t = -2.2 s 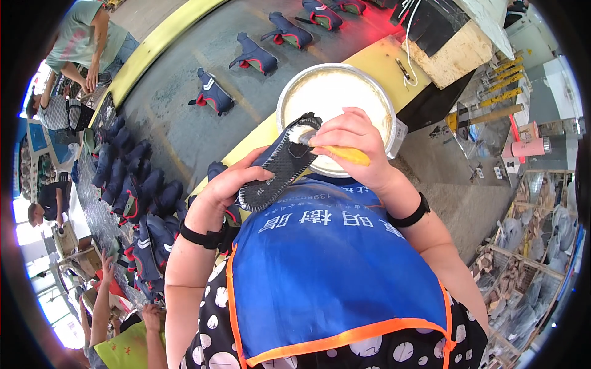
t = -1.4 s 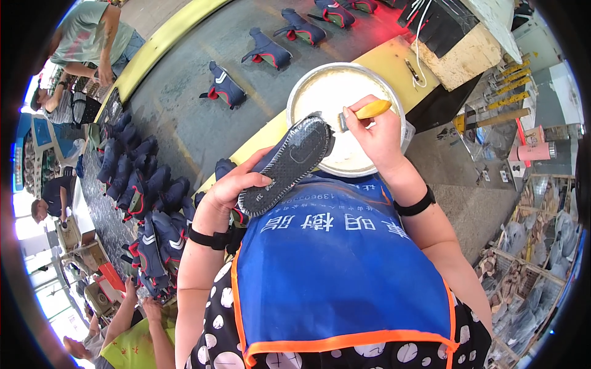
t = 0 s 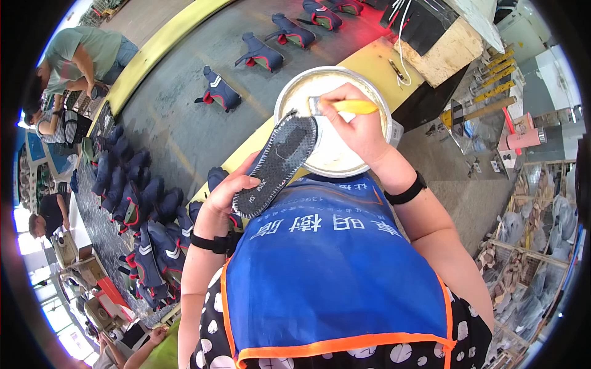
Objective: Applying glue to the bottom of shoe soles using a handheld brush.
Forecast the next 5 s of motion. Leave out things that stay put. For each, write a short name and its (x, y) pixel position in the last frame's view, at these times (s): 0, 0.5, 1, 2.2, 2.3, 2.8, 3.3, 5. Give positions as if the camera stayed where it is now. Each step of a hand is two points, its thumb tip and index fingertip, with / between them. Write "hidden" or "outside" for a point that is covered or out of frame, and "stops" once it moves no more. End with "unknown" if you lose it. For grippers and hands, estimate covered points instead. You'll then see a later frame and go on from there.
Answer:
yellow-handled glue brush: (338, 107) (305, 130) (354, 92) (339, 104) (344, 106) (337, 123) (350, 117) (333, 131)
navy shoe with red trim: (276, 164) (271, 171) (207, 140) (198, 105) stops
navy shoe with white chevrons: (218, 179) (218, 179) (218, 179) (242, 182) (254, 175) (242, 173) (252, 163) (281, 152)
left hand: (256, 182)/(269, 153) (250, 177)/(273, 162) (203, 152)/(215, 145) (258, 208)/(241, 180) (265, 200)/(251, 171) (260, 197)/(229, 171) (239, 178)/(240, 159) (272, 167)/(270, 145)
right hand: (324, 105)/(329, 102) (301, 134)/(298, 125) (346, 92)/(347, 92) (333, 101)/(334, 101) (337, 104)/(337, 103) (331, 125)/(336, 122) (342, 116)/(345, 115) (321, 127)/(331, 136)

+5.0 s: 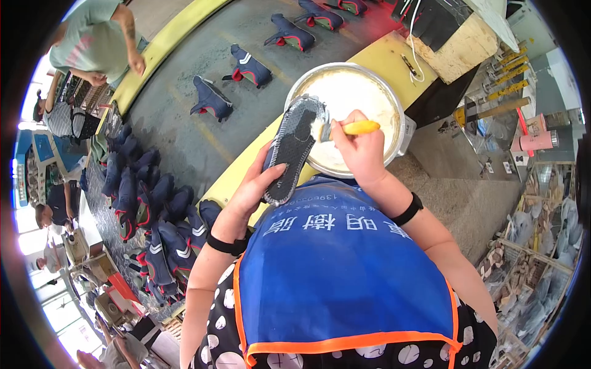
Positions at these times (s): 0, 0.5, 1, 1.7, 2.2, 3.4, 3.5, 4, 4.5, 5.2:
yellow-handled glue brush: (345, 129) (356, 101) (358, 96) (372, 89) (373, 77) (376, 105) (373, 105) (379, 113) (352, 112) (348, 121)
navy shoe with white chevrons: (292, 150) (300, 151) (287, 153) (186, 126) (199, 110) stops
navy shoe with red trim: (127, 198) (127, 198) (127, 198) (127, 198) (123, 207) (245, 181) (247, 177) (261, 184) (247, 176) (275, 162)
left hand: (282, 165)/(280, 142) (289, 173)/(282, 134) (270, 170)/(275, 146) (203, 136)/(180, 134) (144, 172)/(134, 172) (251, 188)/(225, 172) (266, 197)/(239, 176) (276, 191)/(256, 174) (241, 190)/(240, 162) (252, 181)/(261, 154)
right hand: (333, 125)/(343, 134) (346, 97)/(357, 104) (351, 91)/(355, 93) (370, 82)/(372, 84) (370, 70)/(369, 73) (375, 101)/(371, 99) (371, 103)/(370, 101) (376, 106)/(374, 104) (346, 114)/(352, 109) (341, 126)/(349, 125)

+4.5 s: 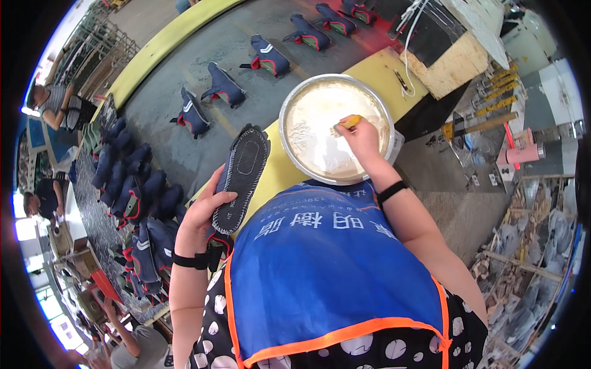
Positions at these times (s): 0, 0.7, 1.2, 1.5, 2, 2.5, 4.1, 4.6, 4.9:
yellow-handled glue brush: (345, 125) (340, 133) (349, 126) (357, 127) (363, 124) (324, 153) (312, 144) (317, 104) (323, 115)
navy shoe with red trim: (241, 179) (267, 167) (269, 170) (268, 170) (273, 163) (275, 171) (259, 165) (258, 163) (261, 169)
left hand: (233, 193)/(233, 166) (245, 185)/(254, 160) (246, 186)/(254, 159) (247, 188)/(254, 157) (251, 177)/(262, 151) (266, 174)/(280, 152) (258, 188)/(250, 143) (246, 185)/(256, 143) (259, 185)/(262, 144)
right hand: (339, 126)/(345, 122) (333, 138)/(341, 138) (339, 129)/(347, 127) (345, 129)/(352, 127) (352, 125)/(358, 123) (315, 154)/(312, 147) (298, 140)/(311, 147) (304, 99)/(314, 103) (311, 110)/(321, 115)

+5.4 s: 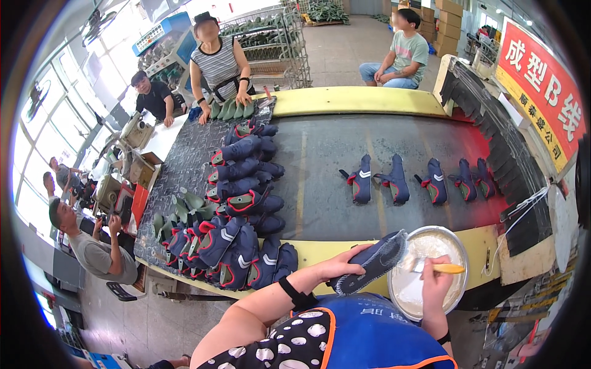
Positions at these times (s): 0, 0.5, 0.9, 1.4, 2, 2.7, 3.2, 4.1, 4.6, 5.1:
yellow-handled glue brush: (434, 268) (427, 262) (456, 266) (453, 260) (407, 251) (392, 284) (312, 234) (324, 245) (322, 246) (328, 250)
navy shoe with red trim: (369, 263) (367, 262) (326, 219) (321, 184) (349, 183) stops
left hand: (362, 272)/(375, 246) (360, 271)/(368, 249) (327, 229)/(330, 228) (327, 198)/(313, 179) (395, 267)/(388, 250) (389, 279)/(398, 283) (324, 240)/(318, 246) (331, 251)/(324, 248) (328, 254)/(322, 245) (334, 257)/(327, 248)
right hand: (426, 261)/(430, 265) (422, 259)/(426, 259) (457, 262)/(455, 264) (455, 255)/(454, 255) (404, 261)/(402, 250) (392, 299)/(391, 290) (448, 349)/(443, 354) (358, 314)/(360, 316) (365, 295)/(365, 298) (369, 273)/(368, 276)

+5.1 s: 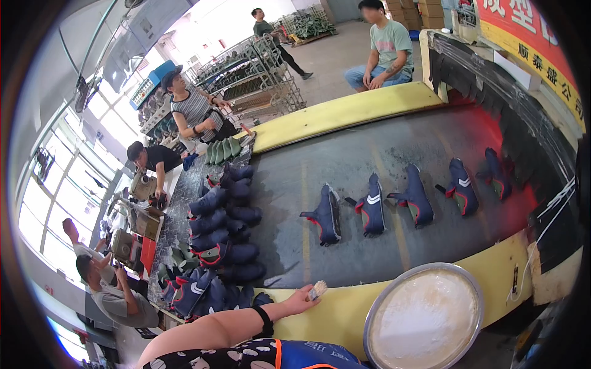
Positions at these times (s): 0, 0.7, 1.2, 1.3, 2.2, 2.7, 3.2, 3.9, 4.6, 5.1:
yellow-handled glue brush: (315, 292) (337, 281) (314, 289) (315, 292) (452, 349) (463, 338) (450, 345) (471, 322) (445, 342) (444, 336)
navy shoe with white chevrons: (192, 291) (192, 291) (192, 291) (192, 291) (192, 291) (190, 283) (324, 304) (297, 329) stops
left hand: (320, 301)/(316, 290) (334, 287)/(332, 284) (316, 292)/(321, 291) (320, 296)/(326, 295) (241, 323)/(238, 305) (191, 295)/(180, 268) (315, 325)/(310, 296) outside outside (217, 288)/(256, 283)
right hand: (377, 306)/(377, 309) (401, 286)/(403, 290) (470, 361)/(467, 364) (490, 363)/(483, 366) (449, 353)/(457, 345) (473, 337)/(470, 332) (454, 342)/(453, 339) (481, 324)/(482, 321) (455, 339)/(455, 336) (454, 334)/(456, 329)

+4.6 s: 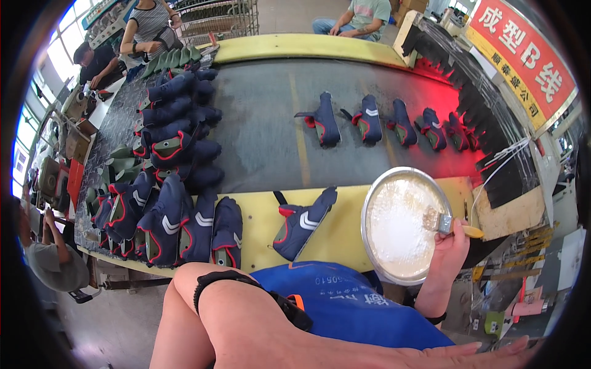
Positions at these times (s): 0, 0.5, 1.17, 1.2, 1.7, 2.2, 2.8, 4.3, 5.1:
yellow-handled glue brush: (451, 225) (446, 222) (418, 235) (417, 235) (415, 227) (433, 220) (439, 242) (411, 237) (432, 214)
navy shoe with white chevrons: (303, 224) (303, 224) (317, 222) (323, 226) (344, 232) (369, 233) (387, 243) (379, 229) (374, 232)
right hand: (460, 220)/(458, 218) (457, 217)/(455, 214) (413, 234)/(417, 234) (412, 234)/(416, 233) (410, 226)/(414, 226) (427, 219)/(431, 221) (433, 238)/(436, 233) (406, 227)/(409, 234) (422, 209)/(428, 218)

